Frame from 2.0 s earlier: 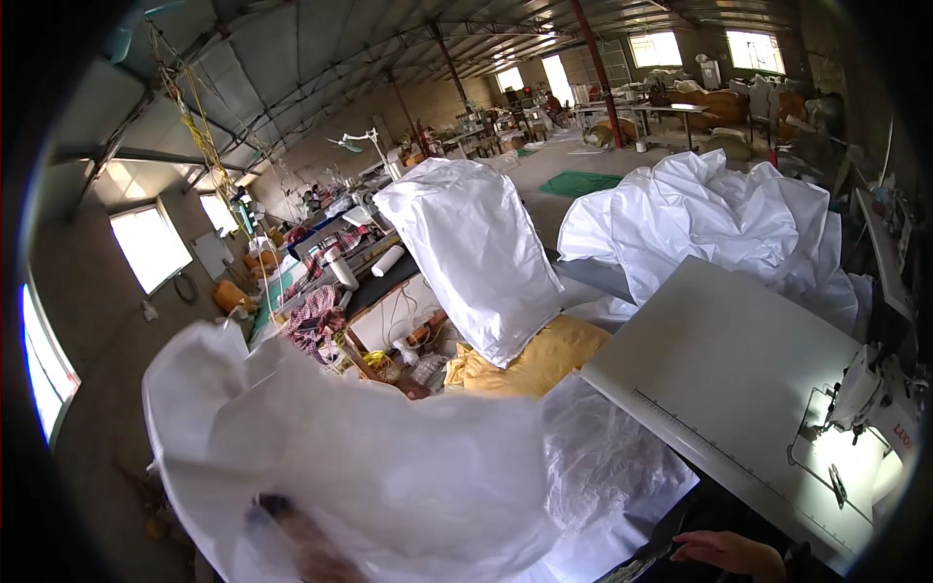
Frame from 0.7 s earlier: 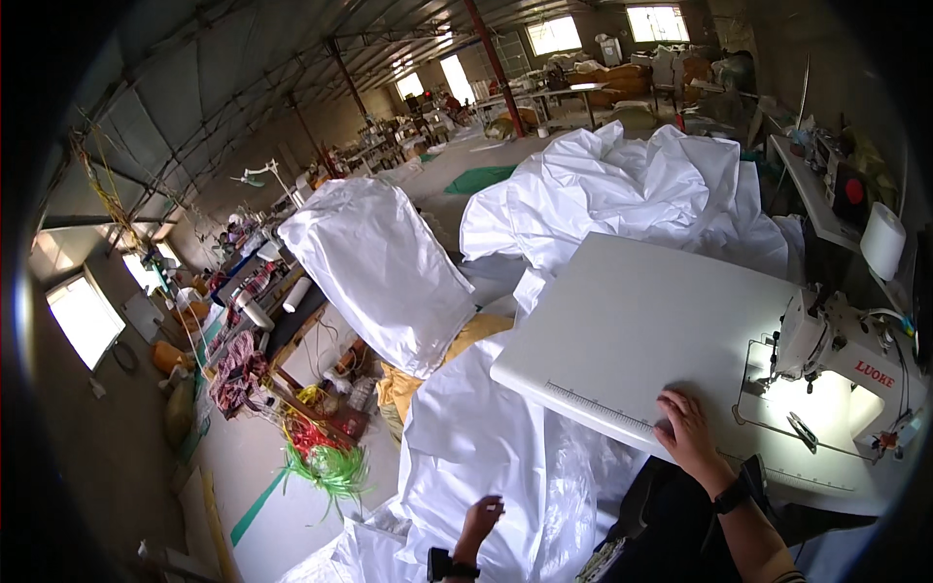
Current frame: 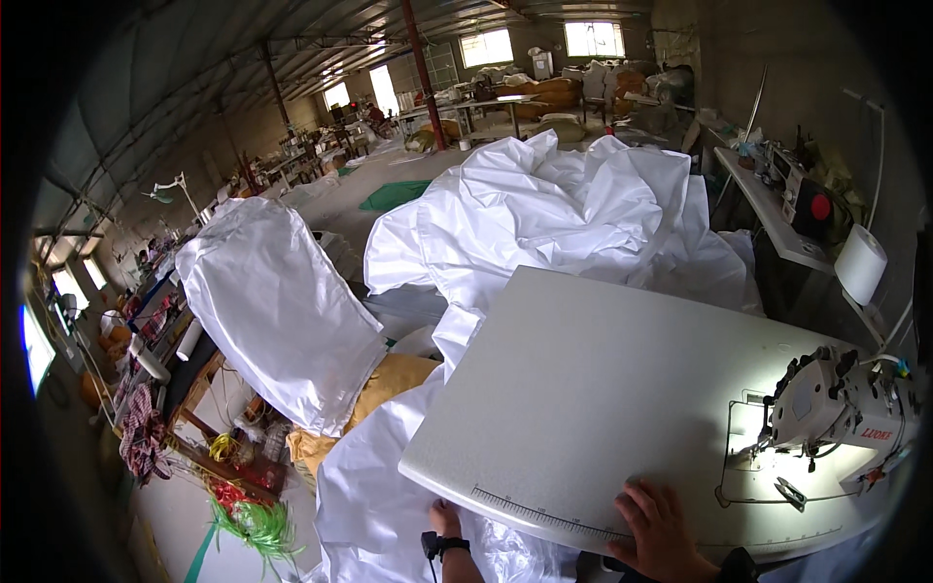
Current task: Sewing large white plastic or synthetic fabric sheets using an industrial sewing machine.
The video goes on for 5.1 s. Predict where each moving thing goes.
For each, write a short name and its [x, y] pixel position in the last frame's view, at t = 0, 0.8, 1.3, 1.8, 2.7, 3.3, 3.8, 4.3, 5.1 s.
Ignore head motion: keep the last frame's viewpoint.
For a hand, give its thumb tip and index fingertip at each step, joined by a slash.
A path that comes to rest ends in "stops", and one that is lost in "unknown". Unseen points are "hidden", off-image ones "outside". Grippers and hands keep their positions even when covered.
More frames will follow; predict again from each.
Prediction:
large white woven bag with clear liner: [386, 496] outside outside [413, 579] outside [523, 461] [519, 447] [556, 478] [584, 505]
left hand: [447, 497]/[444, 496] outside outside outside/[379, 578] [152, 425]/[129, 381] [627, 409]/[616, 373] [625, 386]/[616, 355] [622, 388]/[611, 357] [684, 452]/[687, 437]
right hand: [612, 543]/[626, 498] [504, 577]/[528, 535] outside/[587, 575] outside outside [703, 499]/[712, 490] [567, 574]/[558, 554] outside outside

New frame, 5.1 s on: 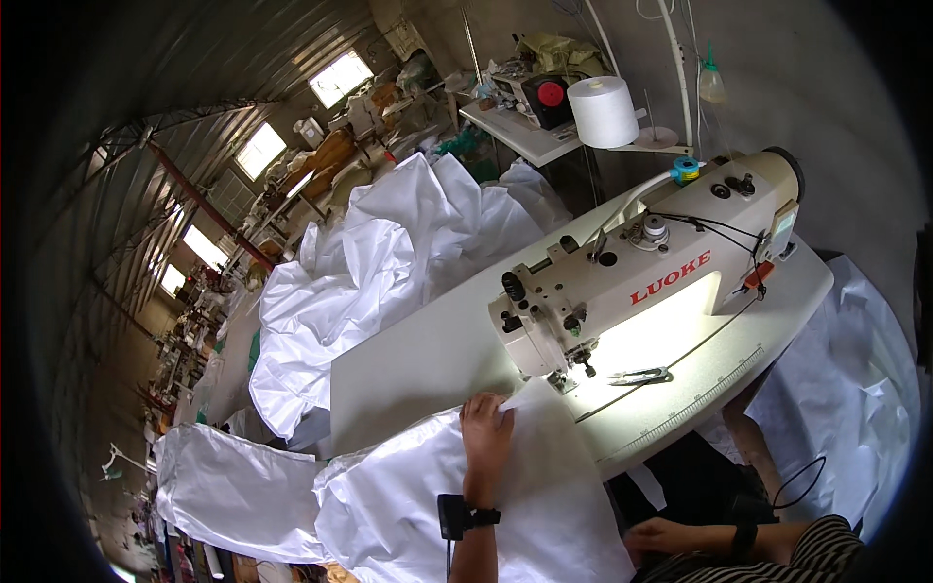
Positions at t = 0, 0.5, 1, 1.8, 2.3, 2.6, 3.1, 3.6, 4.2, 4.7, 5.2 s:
large white woven bag with clear liner: [459, 496] [481, 520] [520, 482] hidden hidden hidden [384, 521] [400, 578] [372, 568] [442, 490] [455, 472]
flat white woven sheet: [838, 401] [838, 401] [838, 401] [853, 415] [876, 287] [635, 362] [466, 393] [442, 457] [456, 484] [456, 484] [324, 448]
left hand: [508, 410]/[500, 400] [440, 424]/[444, 424] [499, 413]/[491, 405] [462, 424]/[454, 418] [429, 436]/[424, 428] [392, 460]/[388, 450] [458, 425]/[454, 416] [369, 506]/[371, 495] outside/[336, 575] [399, 362]/[395, 358] [454, 355]/[449, 353]
right hand: [619, 546]/[613, 545] [635, 582]/[621, 577] [617, 570]/[617, 569] [873, 388]/[871, 393] [883, 380]/[871, 360] [399, 530]/[408, 530] [578, 469]/[550, 450] [567, 523]/[544, 491] outside [581, 524]/[582, 525] [613, 506]/[622, 494]

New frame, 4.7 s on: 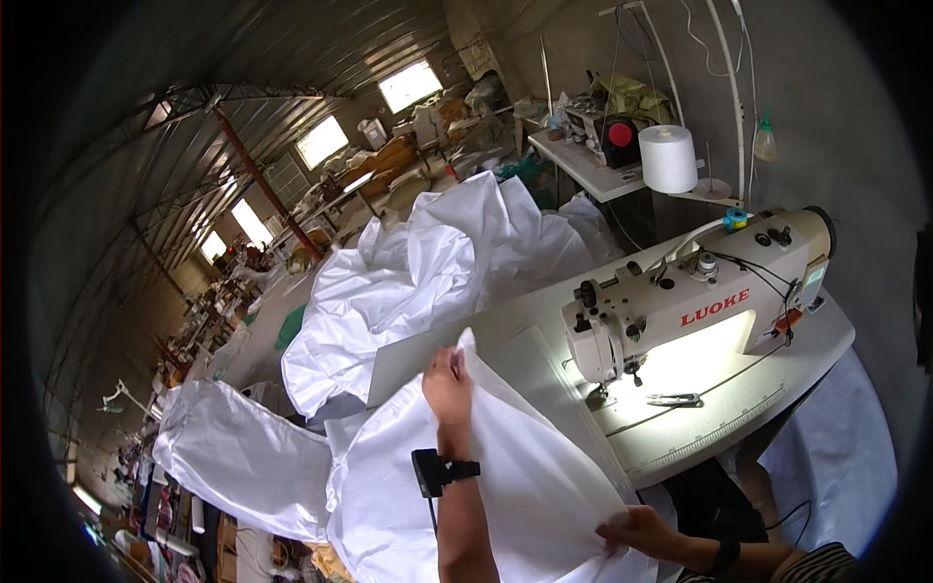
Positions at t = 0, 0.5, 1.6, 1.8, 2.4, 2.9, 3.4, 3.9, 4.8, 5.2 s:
large white woven bag with clear liner: [474, 481] [483, 471] [549, 523] [551, 522] [553, 525] [554, 529] [548, 534] [533, 515] [526, 505] [527, 504]
flat white woven sheet: [539, 379] [367, 426] [395, 485] [401, 482] [400, 484] [396, 482] [394, 479] [387, 475] [379, 471] [377, 468]
left hand: [456, 355]/[453, 351] [501, 362]/[496, 359] [577, 417]/[576, 413] [603, 422]/[601, 414] [614, 419]/[622, 408] [606, 418]/[612, 409] [598, 430]/[602, 416] [615, 435]/[603, 406] [613, 435]/[611, 415] [611, 441]/[612, 422]
right hand: [599, 532]/[599, 535] [628, 523]/[637, 515] [640, 500]/[638, 504] [643, 495]/[638, 489] [644, 503]/[640, 468] [636, 499]/[635, 473] [629, 493]/[627, 466] [627, 478]/[625, 442] [631, 370]/[634, 373] [631, 392]/[638, 395]

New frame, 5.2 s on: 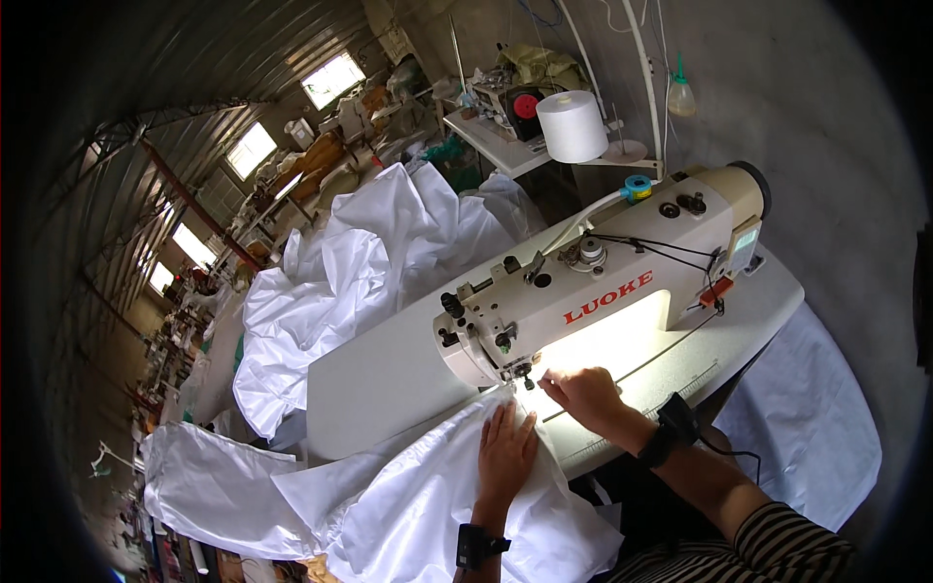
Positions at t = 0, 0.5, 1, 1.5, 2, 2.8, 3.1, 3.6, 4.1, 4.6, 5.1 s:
large white woven bag with clear liner: [459, 503] [456, 502] [430, 515] [427, 511] [437, 520] [437, 528] [443, 540] [439, 547] [446, 544] [460, 544] [477, 550]
flat white woven sheet: [321, 485] outside outside outside outside outside stops
left hand: [532, 434]/[531, 414] [590, 526]/[585, 518] [541, 552]/[503, 548] [511, 541]/[492, 529] outside outside outside outside outside outside outside
right hand: [540, 386]/[550, 387] [677, 534]/[669, 519] [714, 525]/[699, 502] [714, 535]/[688, 507] [579, 539]/[574, 526] [666, 508]/[663, 494] outside/[556, 570] outside/[599, 582] outside outside outside

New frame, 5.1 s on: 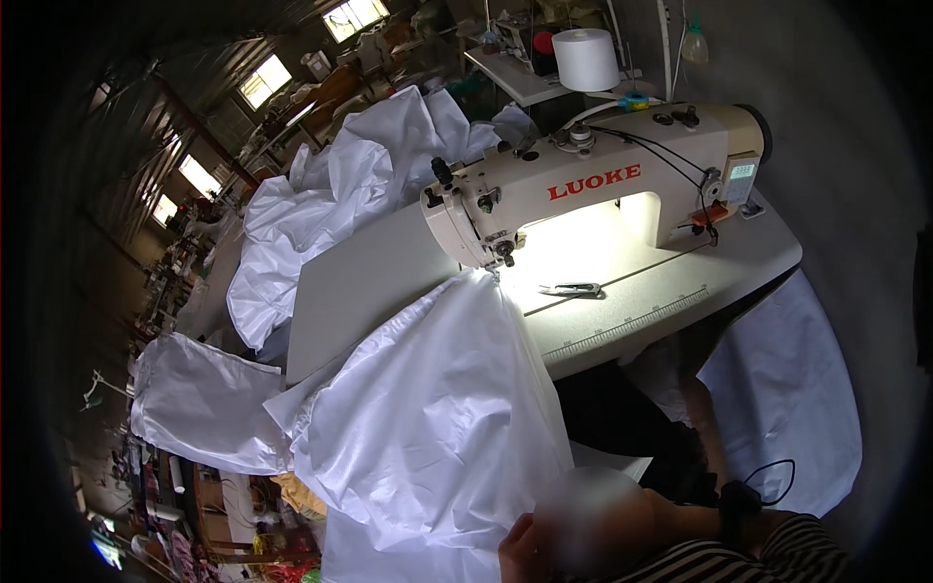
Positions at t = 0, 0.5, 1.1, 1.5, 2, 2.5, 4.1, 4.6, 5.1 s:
large white woven bag with clear liner: [430, 423] [430, 415] [414, 391] [415, 375] [419, 377] [419, 372] [414, 391] [417, 379] [432, 392]
flat white woven sheet: [364, 561] [364, 561] [358, 515] [372, 504] [395, 526] [391, 527] [378, 540] stops
left hand: [556, 525]/[556, 522] [557, 527]/[555, 521] [541, 480]/[543, 469] [520, 397]/[521, 385] [522, 480]/[516, 472] [516, 455]/[474, 446] [493, 488]/[466, 484] [453, 502]/[446, 494] [536, 550]/[533, 541]
right hand: [595, 544]/[600, 529] [565, 483]/[559, 457] [539, 410]/[533, 369] [519, 354]/[511, 316] [587, 468]/[586, 430] [567, 498]/[556, 472] [610, 528]/[605, 535] [601, 537]/[598, 545] [585, 559]/[584, 568]

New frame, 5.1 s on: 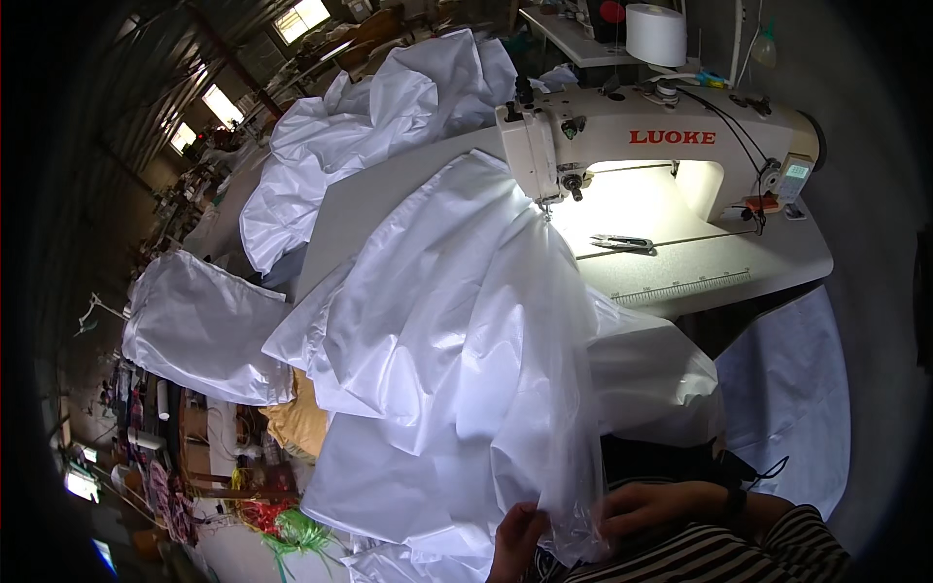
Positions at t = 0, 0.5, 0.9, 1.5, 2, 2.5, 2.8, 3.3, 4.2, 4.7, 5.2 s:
large white woven bag with clear liner: [459, 328] [449, 335] [453, 318] [474, 333] [469, 331] [460, 316] [455, 303] [434, 268] [449, 300] stops
flat white woven sheet: [386, 488] [386, 488] [386, 488] [392, 497] [397, 495] [379, 458] [388, 448] [404, 434] [379, 449] stops
left hand: [539, 515]/[537, 505] [514, 518]/[516, 510] [533, 513]/[540, 511] [542, 514]/[546, 511] [552, 520]/[557, 515] [575, 525]/[585, 512] [566, 484]/[571, 476] [557, 376]/[560, 361] [559, 439]/[543, 427] [557, 430]/[543, 416] [552, 450]/[544, 438]
right hand: [602, 528]/[595, 538] [589, 514]/[587, 497] [622, 496]/[617, 469] [617, 570]/[627, 550] [580, 559]/[576, 549] [567, 370]/[571, 345] [573, 382]/[574, 334] [557, 314]/[556, 273] [589, 382]/[592, 364] [603, 406]/[600, 394] [573, 443]/[573, 436]

